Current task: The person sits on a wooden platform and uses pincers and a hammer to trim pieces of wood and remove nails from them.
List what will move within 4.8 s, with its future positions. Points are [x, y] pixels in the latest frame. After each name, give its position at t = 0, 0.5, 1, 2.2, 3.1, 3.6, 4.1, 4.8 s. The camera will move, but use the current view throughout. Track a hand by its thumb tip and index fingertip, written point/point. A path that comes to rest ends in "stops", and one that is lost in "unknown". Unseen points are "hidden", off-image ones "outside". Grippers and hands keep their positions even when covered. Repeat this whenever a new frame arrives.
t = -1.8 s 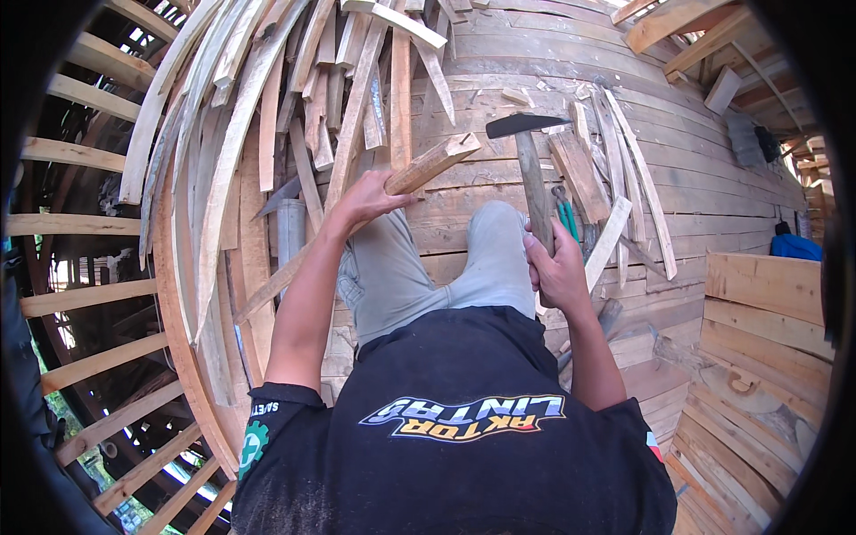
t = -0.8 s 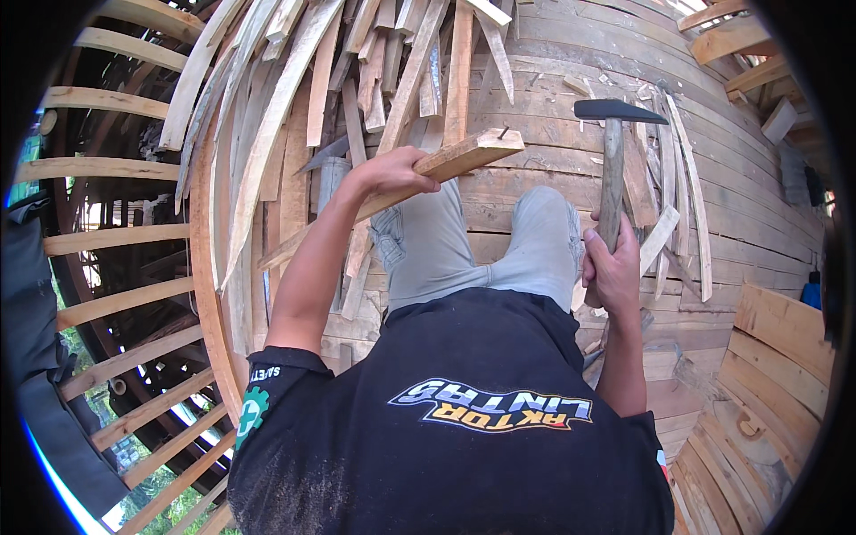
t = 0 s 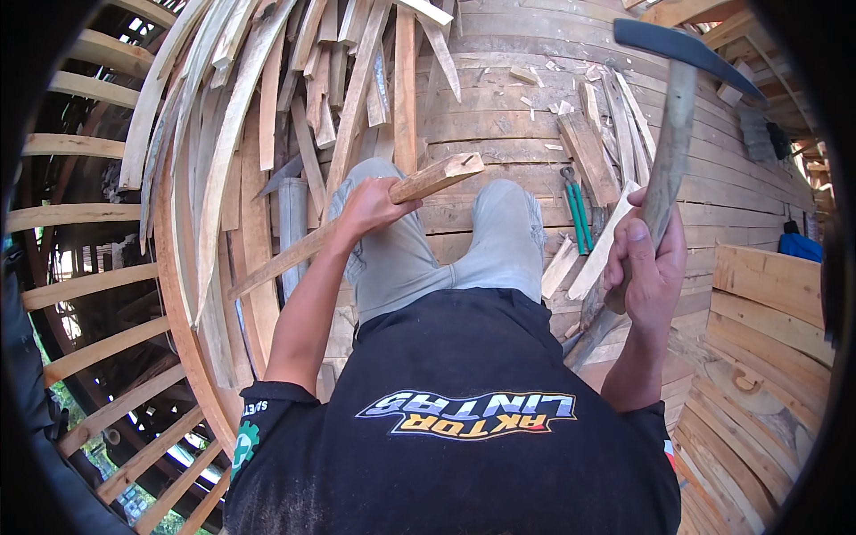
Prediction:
wooden-handled hammer: [667, 163] [691, 193] [708, 188] [665, 225] [712, 238] [719, 248] [706, 223] [551, 210]
right hand: [634, 213]/[629, 204] [637, 216]/[634, 212] [657, 214]/[656, 205] [590, 241]/[597, 240] [644, 241]/[647, 246] [642, 243]/[650, 243] [632, 239]/[640, 240] [519, 255]/[529, 249]

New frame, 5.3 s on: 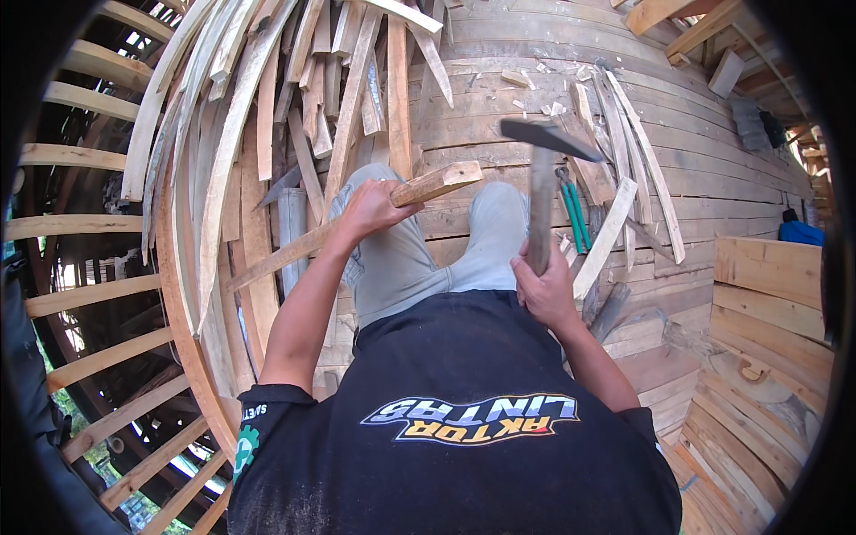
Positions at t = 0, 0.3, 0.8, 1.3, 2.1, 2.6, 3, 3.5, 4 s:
long wooden slat with a nail: [399, 195] [397, 201] [400, 203] [396, 198] [327, 236] [341, 233] [345, 248] [339, 252] [335, 254]
wooden-handled hammer: [540, 207] [638, 173] [605, 170] [544, 202] [500, 218] [513, 222] [546, 221] [564, 258] [548, 235]
left hand: [417, 210]/[397, 201] [417, 209]/[396, 202] [418, 209]/[396, 202] [416, 212]/[396, 203] [430, 212]/[408, 196] [426, 217]/[408, 192] [426, 240]/[406, 206] [422, 242]/[403, 213] [415, 236]/[398, 212]
right hand: [512, 259]/[519, 250] [584, 238]/[592, 224] [565, 225]/[572, 212] [531, 253]/[539, 248] [521, 245]/[526, 239] [523, 246]/[526, 243] [550, 244]/[550, 242] [554, 275]/[555, 281] [544, 252]/[542, 257]

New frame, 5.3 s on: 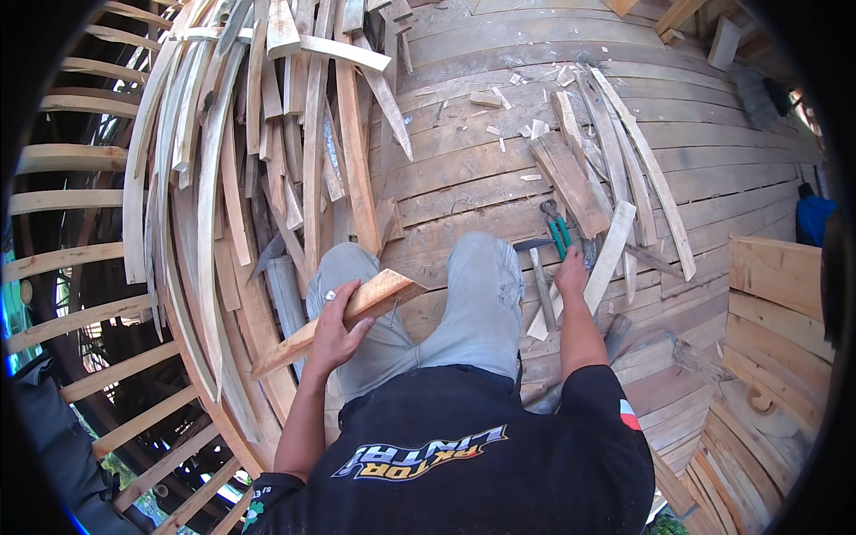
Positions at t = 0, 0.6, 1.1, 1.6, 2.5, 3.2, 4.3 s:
long wooden slat with a nail: [345, 314] [311, 331] [279, 326] [278, 319] [283, 318] [301, 312] [264, 340]
green-handled pincers: [558, 233] [540, 290] [336, 406] [318, 418] [342, 396] [348, 392] [278, 472]
left hand: [370, 321]/[356, 284] [378, 302]/[355, 269] [335, 276]/[304, 247] [333, 271]/[302, 240] [340, 269]/[313, 239] [356, 258]/[342, 232] [279, 361]/[273, 323]
right hand: [560, 269]/[569, 254] [548, 291]/[552, 283] [421, 364]/[437, 346] [413, 369]/[428, 351] [411, 354]/[410, 324] [418, 344]/[416, 337] [401, 410]/[405, 394]

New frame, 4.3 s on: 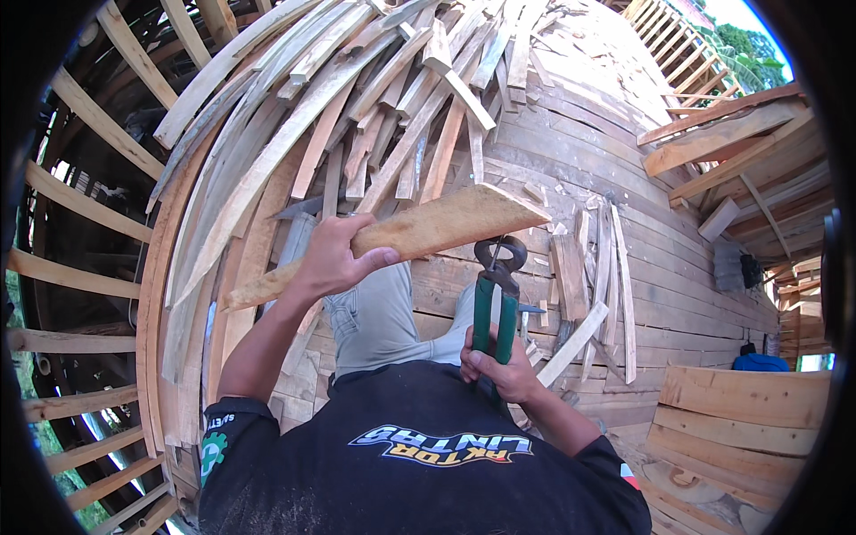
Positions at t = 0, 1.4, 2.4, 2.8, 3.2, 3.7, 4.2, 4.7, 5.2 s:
long wooden slat with a nail: [374, 241] [387, 214] [416, 241] [415, 250] [415, 249] [413, 247] [412, 245] [438, 248] [433, 251]
green-handled pincers: [496, 301] [495, 287] [500, 306] [497, 312] [502, 305] [490, 299] [484, 296] [480, 289] [480, 288]
left hand: [401, 259]/[377, 237] [413, 229]/[385, 219] [423, 243]/[406, 247] [425, 255]/[404, 258] [417, 246]/[399, 260] [416, 243]/[402, 258] [413, 243]/[402, 255] [432, 302]/[430, 301] [488, 267]/[496, 277]
right hand: [469, 355]/[468, 347] [483, 340]/[460, 312] [497, 336]/[480, 316] [497, 342]/[482, 323] [506, 338]/[489, 313] [492, 324]/[476, 304] [479, 315]/[464, 306] [470, 304]/[462, 308] [467, 306]/[460, 311]

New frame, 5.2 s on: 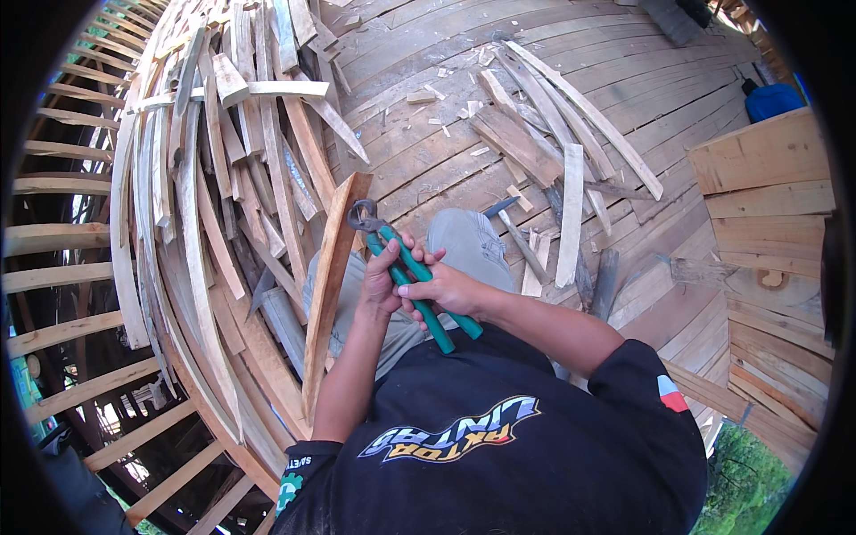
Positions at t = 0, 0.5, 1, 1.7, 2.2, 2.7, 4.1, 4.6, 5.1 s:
long wooden slat with a nail: [329, 274] [327, 265] [317, 282] [322, 290] [371, 290] [402, 286] [434, 191] stops
green-handled pincers: [400, 263] [404, 263] [399, 266] [387, 219] [452, 229] [460, 212] [452, 217] [451, 225] [442, 228]
left hand: [389, 241]/[408, 240] [396, 239]/[410, 245] [332, 304]/[302, 292] [337, 311]/[322, 301] [374, 332]/[365, 321] [402, 319]/[391, 308] [388, 340]/[384, 339] [374, 284]/[378, 291] [458, 225]/[444, 243]
right hand: [399, 290]/[401, 295] [407, 300]/[406, 305] [398, 296]/[401, 302] [379, 222]/[381, 233] [451, 227]/[443, 241] [451, 201]/[448, 214] [442, 218]/[441, 223] [439, 230]/[440, 235] [428, 235]/[424, 242]

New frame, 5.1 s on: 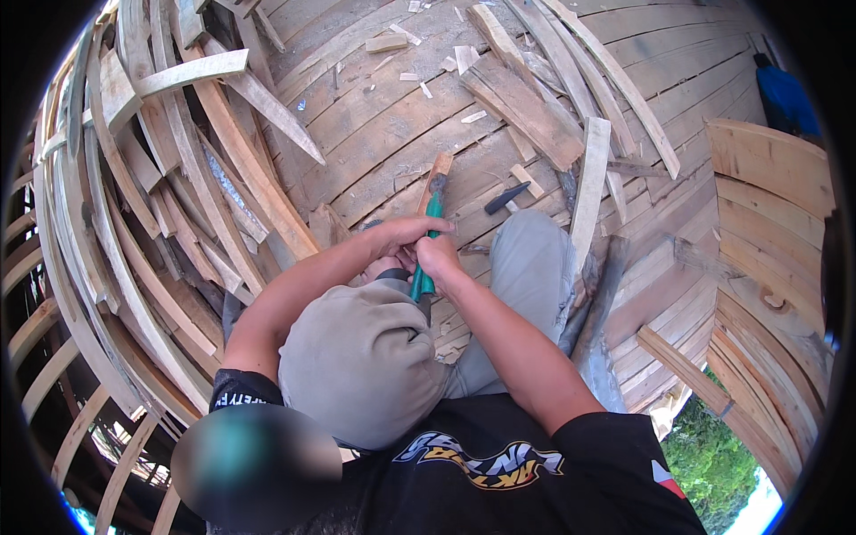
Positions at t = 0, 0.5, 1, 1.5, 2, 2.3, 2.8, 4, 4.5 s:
green-handled pincers: [431, 227] [442, 230] [429, 233] [430, 233] [446, 225] [458, 219] [447, 226] stops
left hand: [452, 225]/[435, 245] [460, 216]/[449, 233] [445, 240]/[438, 244] [440, 246]/[435, 251] [463, 218]/[456, 241] [476, 205]/[473, 232] [463, 222]/[462, 232] [460, 235]/[459, 241] [457, 243]/[450, 248]
right hand: [415, 240]/[409, 248] [428, 247]/[422, 252] [414, 258]/[408, 263] [417, 261]/[410, 264] [432, 240]/[423, 244] [444, 228]/[442, 234] [437, 244]/[434, 249] [436, 262]/[430, 267] [433, 265]/[428, 272]

